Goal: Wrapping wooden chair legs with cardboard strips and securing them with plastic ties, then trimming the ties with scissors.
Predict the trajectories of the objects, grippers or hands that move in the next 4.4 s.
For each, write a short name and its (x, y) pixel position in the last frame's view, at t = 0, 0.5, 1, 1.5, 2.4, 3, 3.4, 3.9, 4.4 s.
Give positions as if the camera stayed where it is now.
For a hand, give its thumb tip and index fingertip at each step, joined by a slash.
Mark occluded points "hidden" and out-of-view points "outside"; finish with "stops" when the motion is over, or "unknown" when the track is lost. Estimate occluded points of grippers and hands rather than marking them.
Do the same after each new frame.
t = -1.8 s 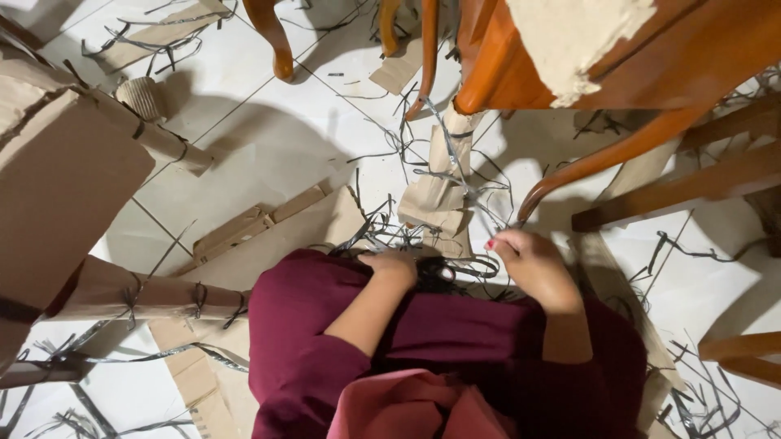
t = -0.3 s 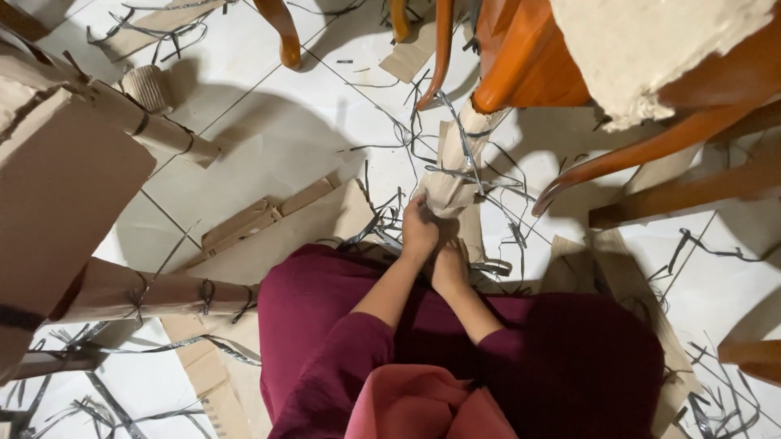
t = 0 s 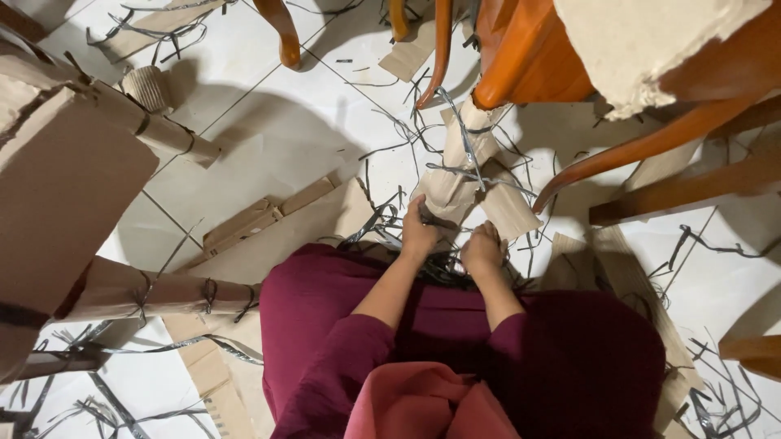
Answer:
brown cardboard wrapping strip: (456, 168) (458, 163) (457, 166) (463, 163) (463, 163) (463, 161) (459, 159) (466, 158) (472, 156)
left hand: (439, 237)/(424, 196) (442, 228)/(425, 196) (441, 217)/(435, 198) (445, 217)/(440, 191) (440, 213)/(443, 190) (449, 209)/(439, 187) (444, 216)/(428, 172) (429, 178)/(428, 162) (435, 204)/(440, 211)
right hand: (467, 241)/(479, 227) (429, 241)/(437, 229) (446, 237)/(448, 234) (508, 215)/(498, 213) (465, 199)/(456, 197) (426, 203)/(447, 183) (435, 199)/(450, 183) (437, 201)/(445, 184) (437, 197)/(446, 188)

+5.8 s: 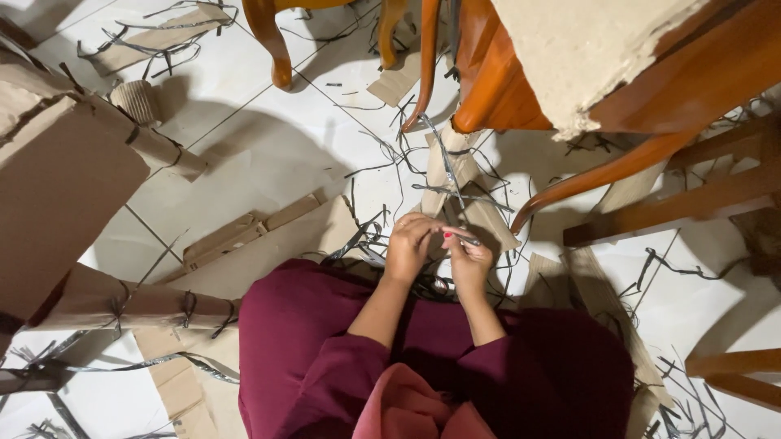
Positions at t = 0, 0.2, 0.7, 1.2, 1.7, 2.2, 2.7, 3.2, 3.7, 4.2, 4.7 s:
dark plastic tie: (454, 233) (447, 226) (446, 230) (422, 236) (404, 224) (427, 230) (421, 224) (415, 223) (427, 214) (426, 217) (436, 221)
left hand: (436, 228)/(443, 228) (438, 225)/(436, 222) (435, 230)/(442, 228) (429, 228)/(434, 229) (415, 222)/(415, 220) (423, 230)/(426, 229) (390, 218)/(393, 212) (387, 193)/(387, 190) (390, 201)/(381, 197) (421, 221)/(416, 212) (430, 221)/(430, 226)
right hand: (446, 234)/(444, 227) (449, 234)/(451, 221) (442, 239)/(439, 240) (434, 232)/(431, 226) (428, 233)/(417, 236) (433, 234)/(428, 235) (444, 237)/(440, 238) (436, 246)/(422, 252) (455, 216)/(443, 220) (448, 218)/(437, 220) (448, 215)/(439, 220)

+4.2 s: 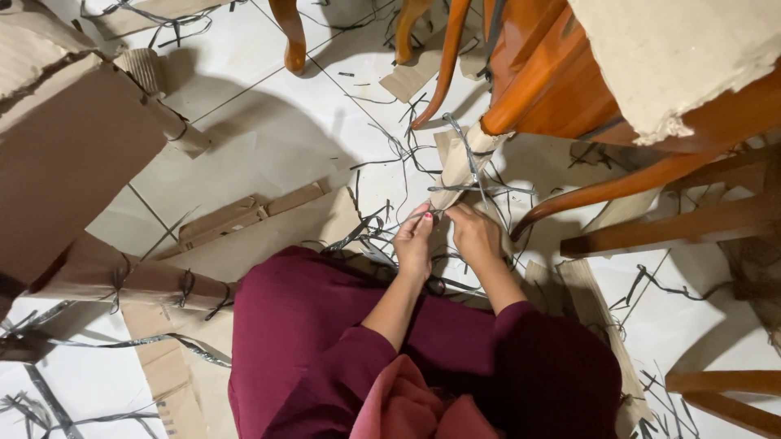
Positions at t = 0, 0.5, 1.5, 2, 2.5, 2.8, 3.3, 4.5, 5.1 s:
left hand: (429, 216)/(424, 206) (442, 216)/(441, 220) (446, 217)/(440, 219) (443, 214)/(443, 212) (434, 207)/(440, 207) (439, 212)/(440, 210) (456, 244)/(447, 235) (428, 208)/(424, 206) (402, 239)/(403, 240)
right hand: (456, 215)/(445, 216) (457, 212)/(447, 216) (449, 224)/(444, 219) (452, 222)/(453, 218) (446, 217)/(451, 212) (446, 220)/(450, 212) (450, 208)/(449, 212) (460, 219)/(457, 214) (457, 254)/(463, 248)

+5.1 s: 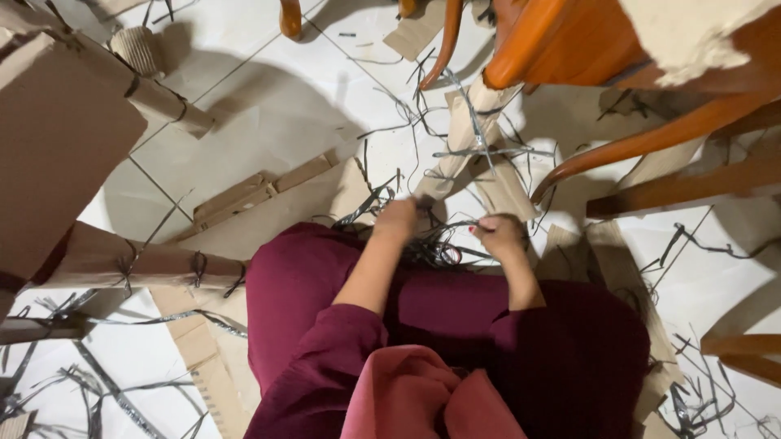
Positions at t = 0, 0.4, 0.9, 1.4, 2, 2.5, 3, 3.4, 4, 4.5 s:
dark plastic tie: (458, 224) (452, 237) (471, 244) (479, 249) (438, 202) (449, 199) (467, 225) (469, 224) (471, 232) (471, 232)
left hand: (414, 213)/(415, 214) (447, 307)/(447, 301) (456, 295)/(454, 288) (468, 256)/(462, 225) (436, 187)/(441, 187) (453, 198)/(456, 200) (430, 201)/(427, 190) (431, 221)/(423, 209) (450, 224)/(451, 209) (405, 160)/(407, 140)
right hand: (473, 227)/(480, 221) (455, 238)/(463, 236) (475, 225)/(472, 224) (495, 229)/(498, 226) (468, 243)/(462, 250) (473, 223)/(472, 204) (504, 243)/(498, 238) (512, 229)/(512, 219) (532, 201)/(535, 196) (533, 175)/(527, 181)

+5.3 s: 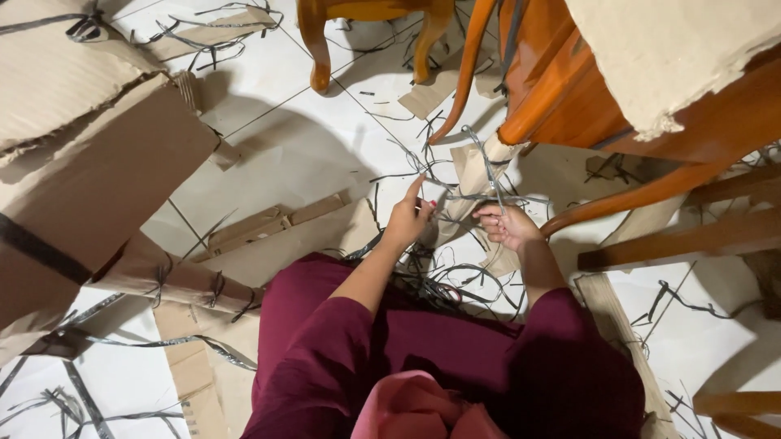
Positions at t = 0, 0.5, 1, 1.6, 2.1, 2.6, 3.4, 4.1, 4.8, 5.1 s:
dark plastic tie: (466, 268) (466, 268) (466, 268) (466, 268) hidden hidden (469, 250) (453, 249) (448, 249) (456, 264)
left hand: (431, 204)/(423, 177) (439, 211)/(435, 185) (440, 203)/(445, 197) (421, 217)/(424, 216) (415, 243)/(416, 243) (414, 257)/(415, 256) (462, 256)/(460, 262) (457, 263)/(459, 266) (447, 246)/(451, 249) (453, 260)/(456, 254)
right hand: (480, 209)/(478, 214) (487, 209)/(486, 211) (483, 209)/(480, 214) (476, 222)/(484, 221) (473, 227)/(471, 227) (476, 215)/(474, 215) (481, 247)/(473, 246) (451, 241)/(449, 241) (450, 266)/(454, 257) (443, 273)/(452, 260)

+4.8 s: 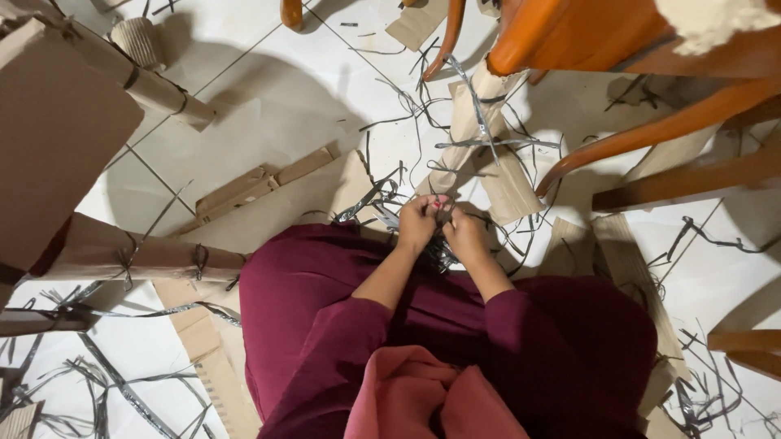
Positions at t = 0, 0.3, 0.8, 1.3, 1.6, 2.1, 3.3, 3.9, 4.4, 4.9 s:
dark plastic tie: (442, 207) (449, 223) (466, 201) (468, 208) (471, 218) (465, 215) (478, 213) (475, 217) (468, 220) (447, 207)
left hand: (438, 205)/(443, 208) (445, 220)/(449, 213) (449, 204)/(447, 208) (446, 202)/(446, 206) (461, 220)/(460, 219) (434, 200)/(439, 200) (403, 189)/(407, 179) (408, 220)/(409, 223) (439, 198)/(449, 198) (445, 206)/(450, 206)
right hand: (446, 224)/(450, 215) (436, 233)/(446, 219) (466, 201)/(481, 166) (444, 206)/(443, 199) (453, 215)/(443, 197) (445, 208)/(441, 206) (456, 205)/(446, 201) (450, 202)/(444, 198) (447, 220)/(441, 217) (445, 207)/(439, 192)

